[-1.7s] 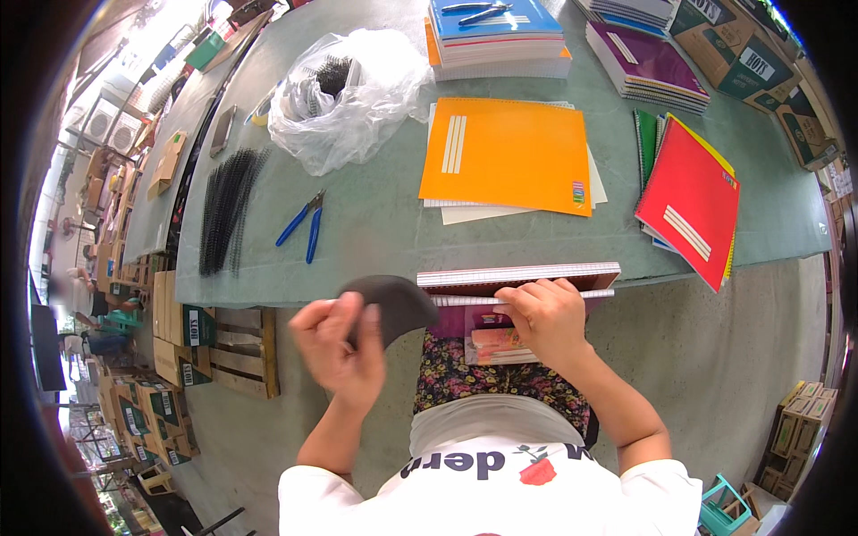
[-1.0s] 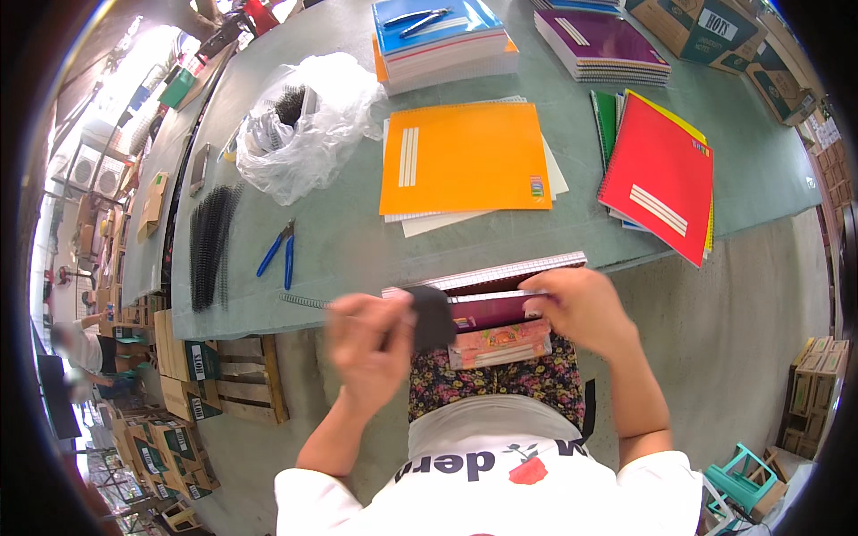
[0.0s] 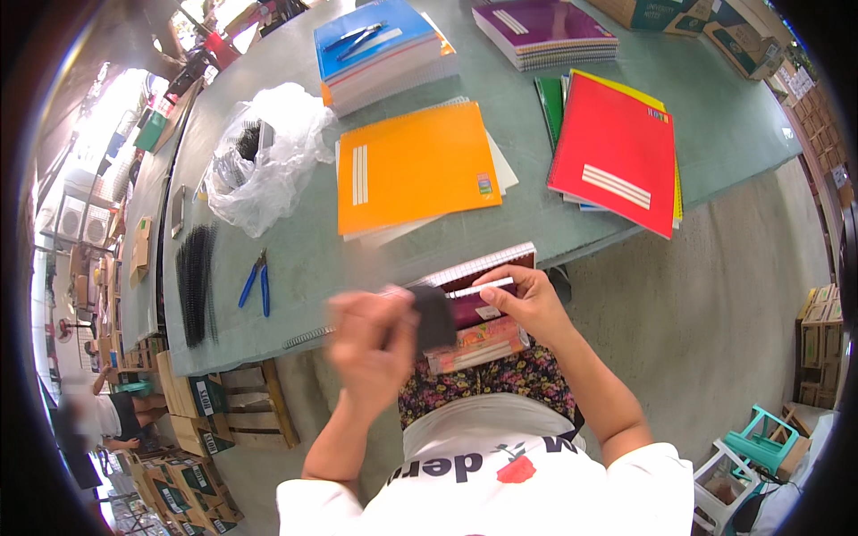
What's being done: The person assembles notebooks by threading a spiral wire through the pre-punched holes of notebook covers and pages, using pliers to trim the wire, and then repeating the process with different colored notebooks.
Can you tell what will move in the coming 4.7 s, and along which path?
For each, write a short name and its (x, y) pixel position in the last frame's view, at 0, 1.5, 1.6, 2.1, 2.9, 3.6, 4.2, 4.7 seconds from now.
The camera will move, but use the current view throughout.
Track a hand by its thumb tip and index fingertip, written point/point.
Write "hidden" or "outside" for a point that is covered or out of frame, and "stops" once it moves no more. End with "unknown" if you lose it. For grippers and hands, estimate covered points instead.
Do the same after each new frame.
black rubber pad: (430, 316) (370, 200) stops
purple notebook: (464, 308) (457, 318) (418, 330) (414, 332) (409, 336) (403, 332) (400, 342) (409, 340)
blue-handled pliers: (257, 280) (257, 280) (257, 280) (257, 280) (257, 280) (324, 347) (343, 368) (342, 371)
black spiral wire: (315, 336) (370, 322) (404, 315) (400, 315) (397, 322) (405, 311) (404, 316) (411, 312)
left hand: (421, 324)/(426, 311) (463, 292)/(465, 276) (497, 307)/(498, 291) (512, 311)/(521, 295) (279, 492)/(291, 485) (327, 362)/(333, 347) (345, 375)/(359, 364) (348, 376)/(363, 373)
right hand: (482, 291)/(474, 289) (495, 300)/(489, 291) (496, 308)/(491, 306) (506, 313)/(500, 300) (481, 297)/(480, 295) (356, 333)/(348, 319) (356, 331)/(333, 334) (358, 327)/(356, 314)

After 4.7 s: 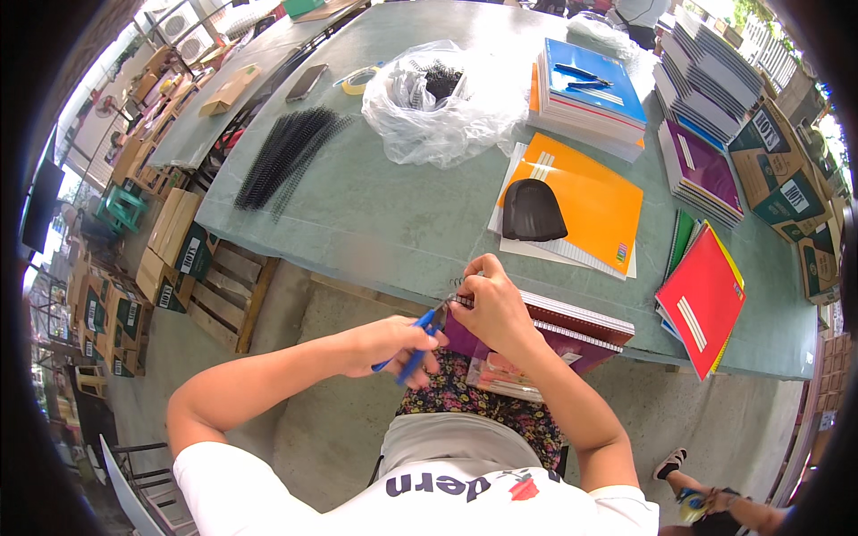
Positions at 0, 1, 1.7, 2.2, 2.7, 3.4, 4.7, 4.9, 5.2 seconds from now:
black rubber pad: (532, 212) (532, 212) (532, 212) (532, 212) (532, 212) (532, 212) (532, 212) (530, 212) (416, 261)
purple notebook: (543, 348) (549, 356) (815, 324) (755, 344) stops
brown notebook: (563, 323) (563, 323) (563, 323) (563, 323) (561, 347) (559, 342) (557, 338) (555, 342) (568, 347)
blue-handled pliers: (421, 335) (390, 43) (376, 197) stops
black spiral wire: (547, 327) (552, 346) (816, 295) (742, 336) stops
black spiral wire: hidden hidden hidden (259, 183) (340, 319) (402, 330) (408, 325) (420, 313) (476, 308)
left hand: (426, 344)/(433, 348) (409, 68)/(408, 72) (277, 205)/(271, 199) (248, 182)/(248, 174) (362, 252)/(366, 242) (452, 325)/(450, 310) (486, 224)/(474, 210) (517, 196)/(499, 171) (424, 261)/(405, 197)
right hand: (457, 306)/(460, 294) (457, 343)/(463, 328) (794, 337)/(801, 333) (724, 315)/(723, 311) (490, 326)/(489, 308) (481, 316)/(482, 303) (469, 307)/(475, 299) (464, 313)/(465, 298) (491, 326)/(492, 315)

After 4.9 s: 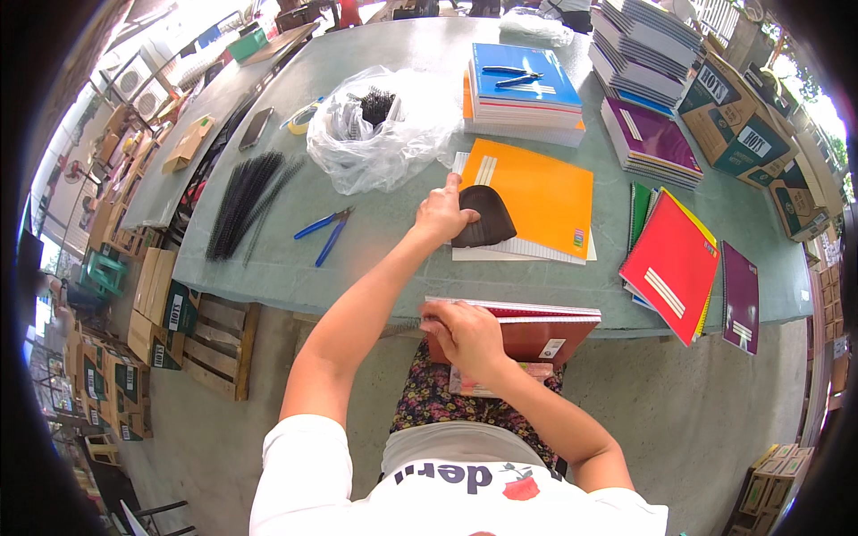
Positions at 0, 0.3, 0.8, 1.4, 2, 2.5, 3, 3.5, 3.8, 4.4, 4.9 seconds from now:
black rubber pad: (484, 217) (359, 285) (439, 347) (398, 313) (455, 344) (482, 342) (497, 327) (514, 321) (518, 353) (547, 335) (543, 312)
brown notebook: (519, 338) (534, 343) (494, 341) (487, 338) (496, 340) (503, 339) (522, 338) (527, 341) (536, 342) (557, 345) (517, 350)
black spiral wire: (389, 331) (429, 318) (366, 323) (389, 315) (411, 308) (427, 300) (424, 302) (425, 301) (510, 310) (461, 308) (440, 304)
left hand: (469, 204)/(448, 183) (372, 283)/(347, 228) (414, 340)/(428, 322) (399, 326)/(408, 311) (435, 340)/(447, 324) (445, 326)/(450, 312) (470, 314)/(482, 300) (492, 314)/(512, 299) (501, 324)/(516, 314) (535, 330)/(554, 317) (529, 285)/(541, 267)
right hand: (431, 325)/(429, 310) (460, 333)/(460, 322) (510, 333)/(513, 324) (506, 334)/(509, 326) (503, 335)/(506, 328) (506, 338)/(510, 330) (567, 331)/(564, 327) (561, 332)/(556, 331) (563, 328)/(554, 330) (582, 320)/(549, 324) (582, 326)/(556, 325)

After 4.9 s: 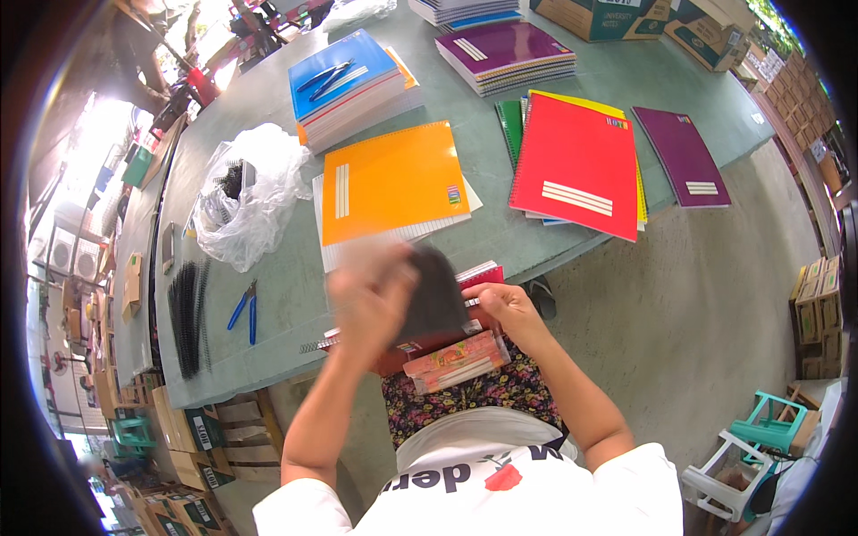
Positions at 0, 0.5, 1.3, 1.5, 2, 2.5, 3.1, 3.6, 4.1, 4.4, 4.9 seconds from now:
black rubber pad: (432, 295) (346, 267) stops
brown notebook: (422, 346) (385, 353) (328, 376) (367, 365) (351, 362) (348, 364) (361, 353) (346, 375) (321, 273) (564, 147) (560, 147)
blue-handled pliers: (247, 308) (247, 308) (247, 308) (243, 311) (331, 384) (327, 371) (319, 397) (158, 226) (255, 315) stops
black spiral wire: (328, 342) (384, 329) (381, 331) (414, 323) (390, 317) (390, 318) (400, 311) (394, 334) (433, 229) (520, 136) (520, 133)
left hand: (400, 279)/(399, 257) (482, 311)/(482, 300) (327, 284)/(302, 243) (260, 333)/(244, 308) (336, 391)/(350, 379) (339, 378)/(340, 379) (336, 377)/(341, 383) (189, 212)/(191, 222) (241, 300)/(235, 301) (216, 348)/(207, 348) (203, 363)/(198, 363)
right hand: (482, 286)/(458, 297) (468, 319)/(461, 318) (449, 324)/(440, 302) (367, 378)/(375, 352) (340, 345)/(325, 337) (339, 350)/(324, 349) (341, 345)/(338, 335) (347, 379)/(344, 371) (558, 204)/(532, 183) (661, 172)/(645, 161) (457, 176)/(451, 158)

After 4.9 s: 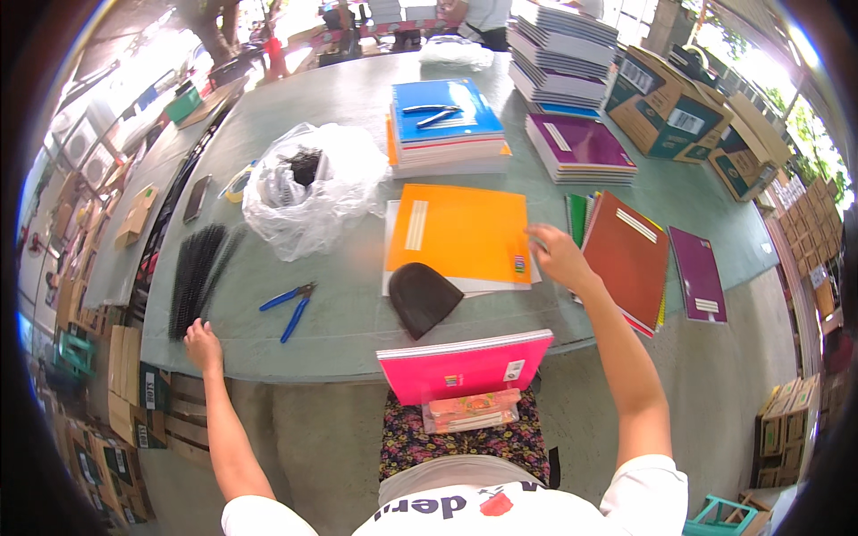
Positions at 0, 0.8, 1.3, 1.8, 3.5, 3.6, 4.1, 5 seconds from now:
orange notebook: (460, 232) (467, 244) (466, 228) (495, 291) (443, 385) (443, 385) (447, 394) (449, 394)
black spiral wire: hidden (220, 348) (259, 338) (339, 318) (341, 400) (333, 377) (309, 464) (352, 385)
left hand: (202, 323)/(197, 321) (151, 317)/(162, 303) (519, 284)/(485, 251) (397, 314)/(399, 285) (319, 335)/(333, 340) (320, 341)/(340, 349) (364, 402)/(351, 383) (377, 373)/(368, 356)
right hand: (532, 251)/(529, 233) (511, 245)/(517, 212) (515, 205)/(517, 191) (597, 275)/(581, 237) (497, 330)/(500, 316) (409, 363)/(408, 341) (420, 401)/(405, 387) (433, 397)/(413, 377)

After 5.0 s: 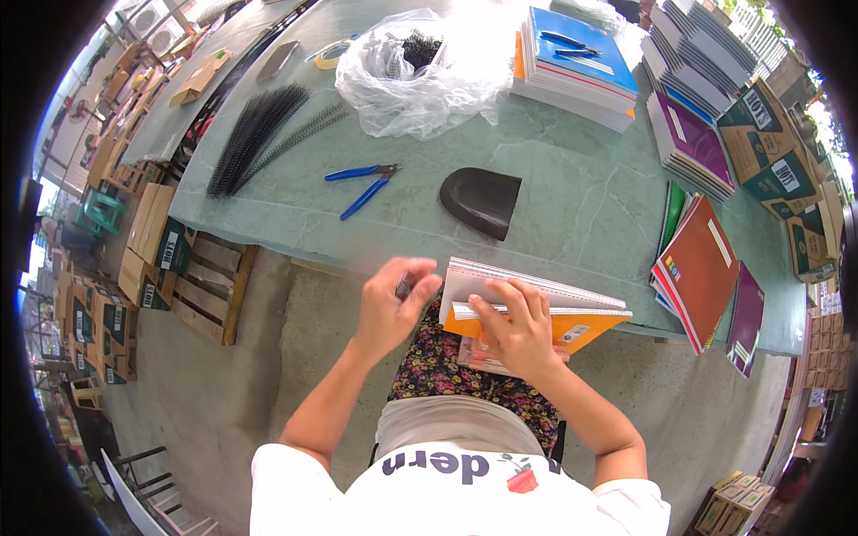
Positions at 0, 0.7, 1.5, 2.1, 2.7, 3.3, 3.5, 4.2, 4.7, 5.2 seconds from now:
black rubber pad: (481, 201) (481, 201) (481, 201) (481, 201) (481, 201) (481, 201) (481, 201) (481, 201) (408, 289) (427, 289)
pink notebook: hidden (517, 291) (537, 288) stops
black spiral wire: (404, 288) (390, 295) (410, 340) (404, 364) (400, 366) (411, 290) (413, 286) (392, 297) hidden hidden
left hand: (437, 283)/(431, 261) (461, 276)/(448, 281) (442, 315)/(445, 280) (442, 300)/(434, 306) (425, 281)/(428, 316) (437, 295)/(431, 279) (434, 291)/(427, 274) (442, 250)/(428, 230) (413, 270)/(418, 242) (425, 302)/(428, 288)
right hand: (485, 327)/(474, 299) (478, 323)/(471, 297) (466, 307)/(465, 291) (465, 295)/(454, 284) (455, 307)/(451, 296) (467, 299)/(459, 278) (464, 295)/(458, 276) (451, 290)/(460, 279) (533, 304)/(543, 300) (532, 308)/(542, 302)

